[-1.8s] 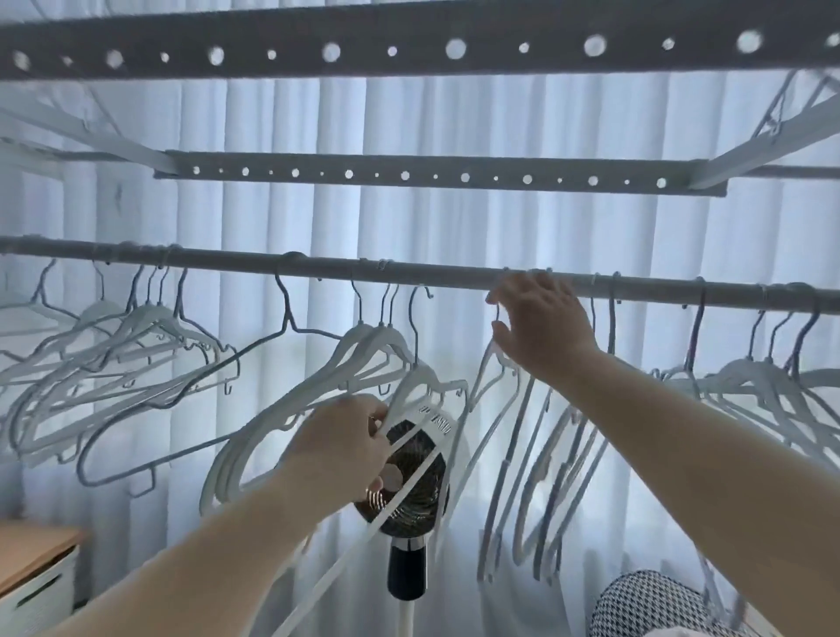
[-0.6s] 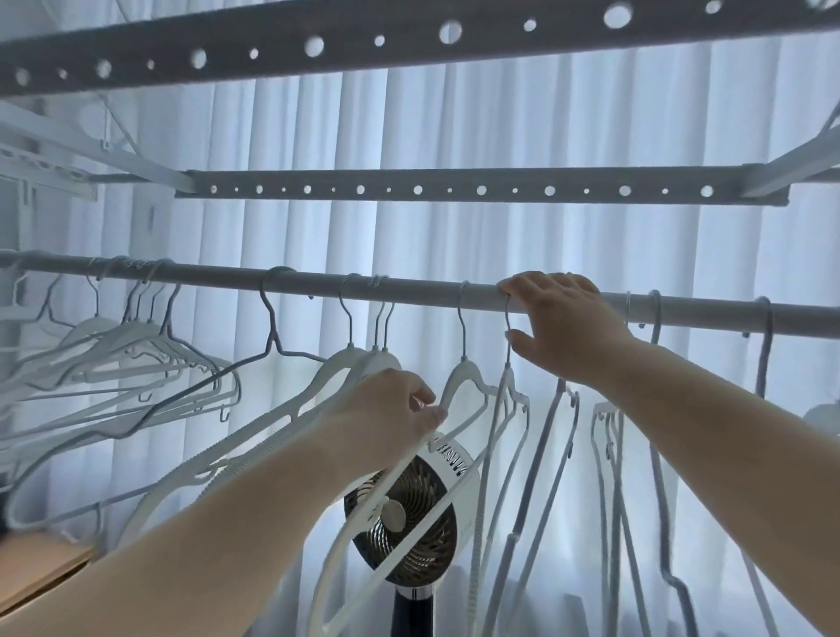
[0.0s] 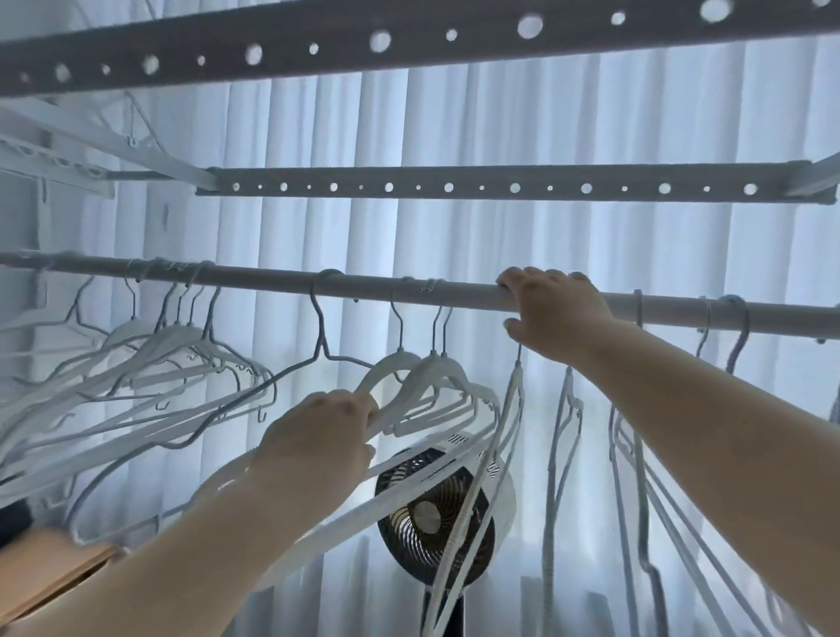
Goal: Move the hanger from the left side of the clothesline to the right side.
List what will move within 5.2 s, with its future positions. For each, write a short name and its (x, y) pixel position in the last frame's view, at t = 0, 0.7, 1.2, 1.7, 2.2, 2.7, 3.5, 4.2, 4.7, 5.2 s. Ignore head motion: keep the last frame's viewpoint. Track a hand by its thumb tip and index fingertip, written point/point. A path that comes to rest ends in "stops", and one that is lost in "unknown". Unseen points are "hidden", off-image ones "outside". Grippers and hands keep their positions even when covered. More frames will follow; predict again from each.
white plastic hanger: (387, 453) (359, 430) (403, 424) (390, 485) (291, 597) outside outside outside (406, 595) outside
left hand: (372, 421)/(381, 400) (329, 410)/(345, 402) (352, 382)/(372, 374) (353, 426)/(373, 429) (268, 515)/(268, 532) outside outside outside (373, 552)/(403, 514) (327, 624)/(346, 612)
right hand: (504, 309)/(499, 280) (534, 316)/(518, 283) (530, 318)/(513, 278) (536, 320)/(516, 274) (425, 446)/(413, 425) (297, 510)/(297, 550) (280, 552)/(264, 571) (418, 453)/(402, 444) (515, 372)/(496, 359) (322, 426)/(317, 413)

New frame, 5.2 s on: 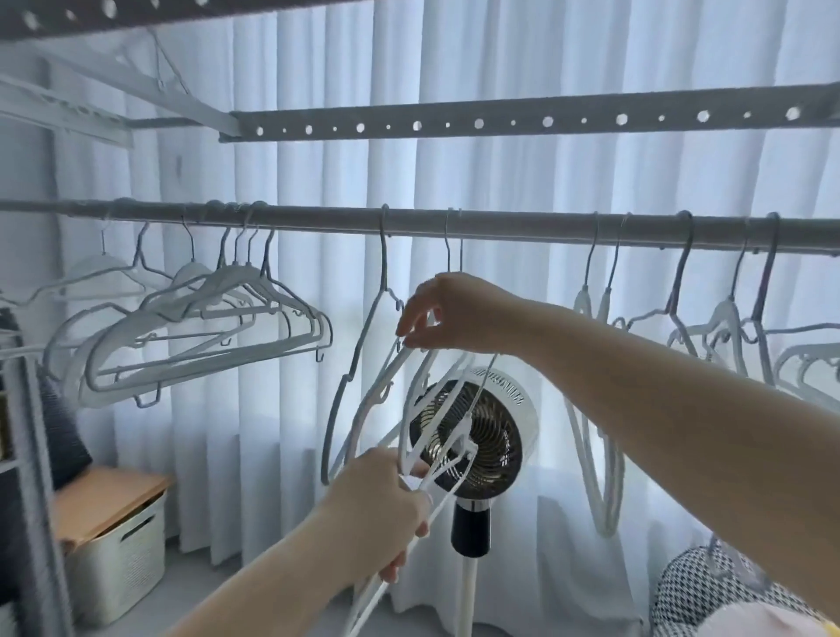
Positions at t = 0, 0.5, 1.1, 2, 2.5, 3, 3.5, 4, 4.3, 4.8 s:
white plastic hanger: (427, 506) (467, 525) (421, 516) (471, 381) (492, 358) (523, 377) (544, 387) stops
white plastic hanger: (433, 387) (433, 387) (433, 387) (433, 387) (433, 387) (433, 387) (433, 387) (441, 351) (456, 335) (421, 440)
left hand: (417, 486)/(429, 479) (447, 495)/(466, 463) (415, 472)/(430, 431) (480, 336)/(498, 320) (474, 308)/(497, 288) (515, 324)/(526, 318) (447, 330)/(441, 299) (411, 350)/(417, 347) (423, 319)/(426, 323) (396, 415)/(408, 436)
right hand: (398, 337)/(389, 329) (433, 297)/(420, 294) (436, 314)/(421, 297) (582, 266)/(582, 201) (598, 256)/(579, 196) (595, 258)/(577, 202) (515, 251)/(517, 204) (542, 251)/(539, 200) (548, 252)/(543, 200) (495, 280)/(479, 231)

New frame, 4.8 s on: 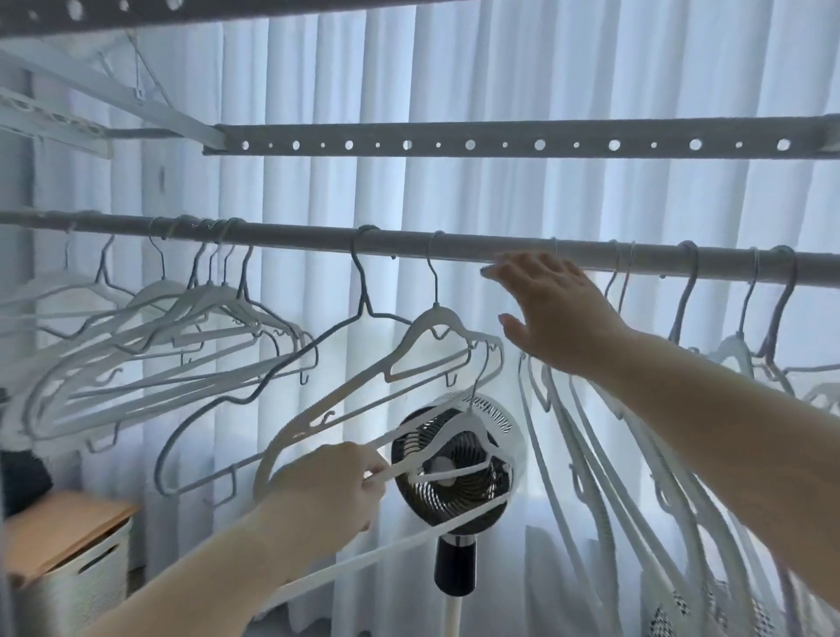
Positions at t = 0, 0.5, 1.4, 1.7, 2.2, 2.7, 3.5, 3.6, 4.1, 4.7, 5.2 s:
white plastic hanger: (407, 499) outside outside outside outside outside outside outside outside (463, 421) (472, 421)
left hand: (380, 460)/(393, 486) outside outside outside outside outside outside outside (289, 586)/(309, 589) (448, 336)/(463, 356) (454, 348)/(467, 369)
right hand: (492, 310)/(475, 257) (333, 473)/(346, 507) (226, 491)/(193, 519) (291, 441)/(279, 457) (429, 386)/(429, 386) (447, 437)/(401, 393) (408, 491)/(398, 477) (398, 486)/(384, 446) (494, 425)/(461, 403) (581, 315)/(568, 257) (556, 288)/(547, 233)

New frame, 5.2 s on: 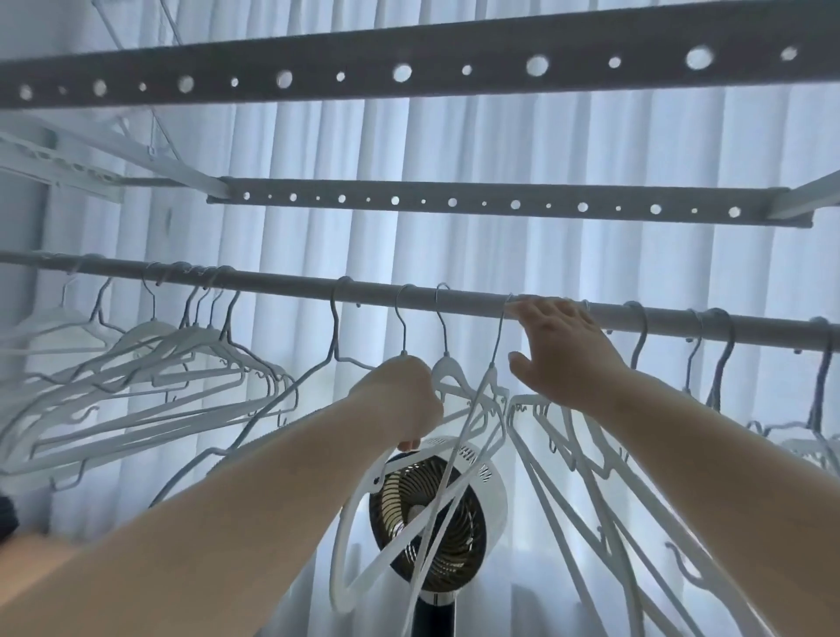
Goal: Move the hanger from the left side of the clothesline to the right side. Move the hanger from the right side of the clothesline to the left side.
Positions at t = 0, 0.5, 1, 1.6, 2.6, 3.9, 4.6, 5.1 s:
gray wire hanger: (177, 394) (177, 394) (177, 394) (119, 410) (172, 415) outside outside (148, 400)
left hand: (411, 395)/(422, 416) (424, 381)/(416, 376) (98, 379)/(100, 330) (29, 388)/outside (122, 369)/(141, 393) outside (116, 408)/(114, 405) (244, 362)/(246, 365)
right hand: (504, 342)/(499, 292) (480, 337)/(478, 286) (322, 311)/(328, 263) (301, 312)/(314, 267) (301, 319)/(302, 279) outside (269, 311)/(290, 280) (334, 309)/(341, 270)

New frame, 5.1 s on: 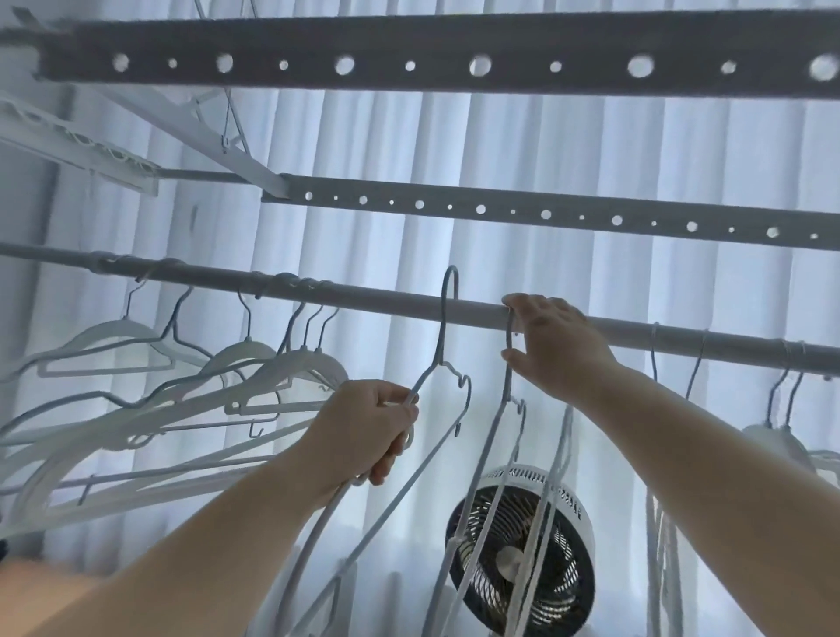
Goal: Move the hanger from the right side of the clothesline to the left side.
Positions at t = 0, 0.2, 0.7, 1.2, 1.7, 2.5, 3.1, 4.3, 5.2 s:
gray wire hanger: (387, 479) (388, 494) (445, 499) stops
white plastic hanger: (230, 427) (230, 427) (230, 427) (243, 427) (277, 415) (230, 589) outside outside (362, 460)
left hand: (408, 404)/(423, 412) (408, 429)/(421, 438) (273, 384)/(282, 373) (197, 431)/(198, 421) (239, 372)/(238, 392) (152, 528)/(148, 560) outside outside (345, 420)/(381, 408)
right hand: (501, 340)/(499, 294) (499, 338)/(499, 294) (422, 311)/(435, 263) (434, 329)/(427, 294) (456, 327)/(438, 294) (384, 380)/(369, 314) outside (333, 400)/(322, 389) (460, 331)/(457, 289)

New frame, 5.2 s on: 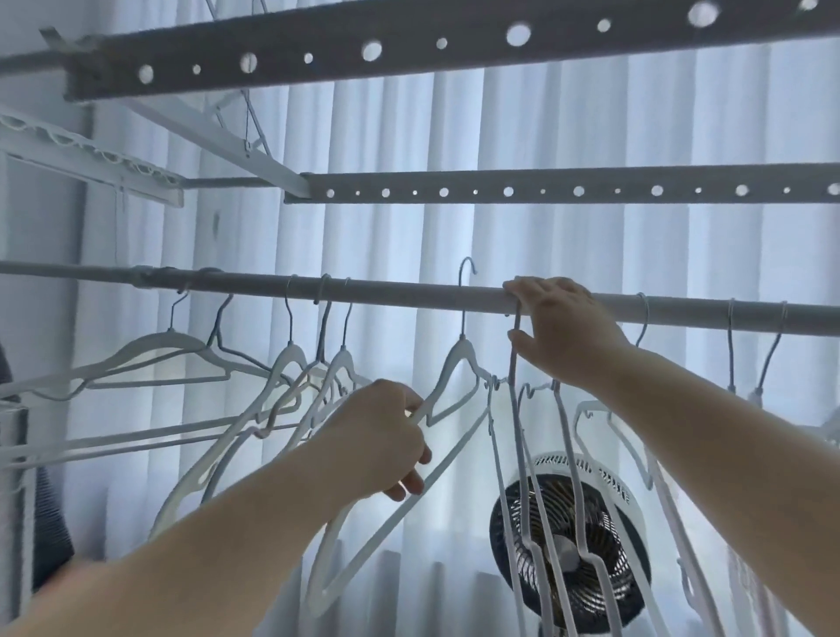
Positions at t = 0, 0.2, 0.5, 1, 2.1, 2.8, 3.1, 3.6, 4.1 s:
white plastic hanger: (413, 460) (432, 477) (524, 497) stops
white plastic hanger: (322, 420) (322, 420) (322, 420) (309, 421) (372, 455) outside outside outside outside
left hand: (399, 421)/(433, 406) (408, 441)/(444, 440) (390, 386)/(392, 380) (285, 418)/(277, 367) (330, 419)/(328, 445) (157, 621)/outside outside outside outside
right hand: (509, 321)/(500, 277) (499, 317)/(492, 274) (494, 307)/(489, 272) (462, 306)/(462, 288) (490, 308)/(476, 281) (353, 466)/(357, 488) (298, 515)/(299, 541) (201, 619)/outside (299, 523)/(277, 554)

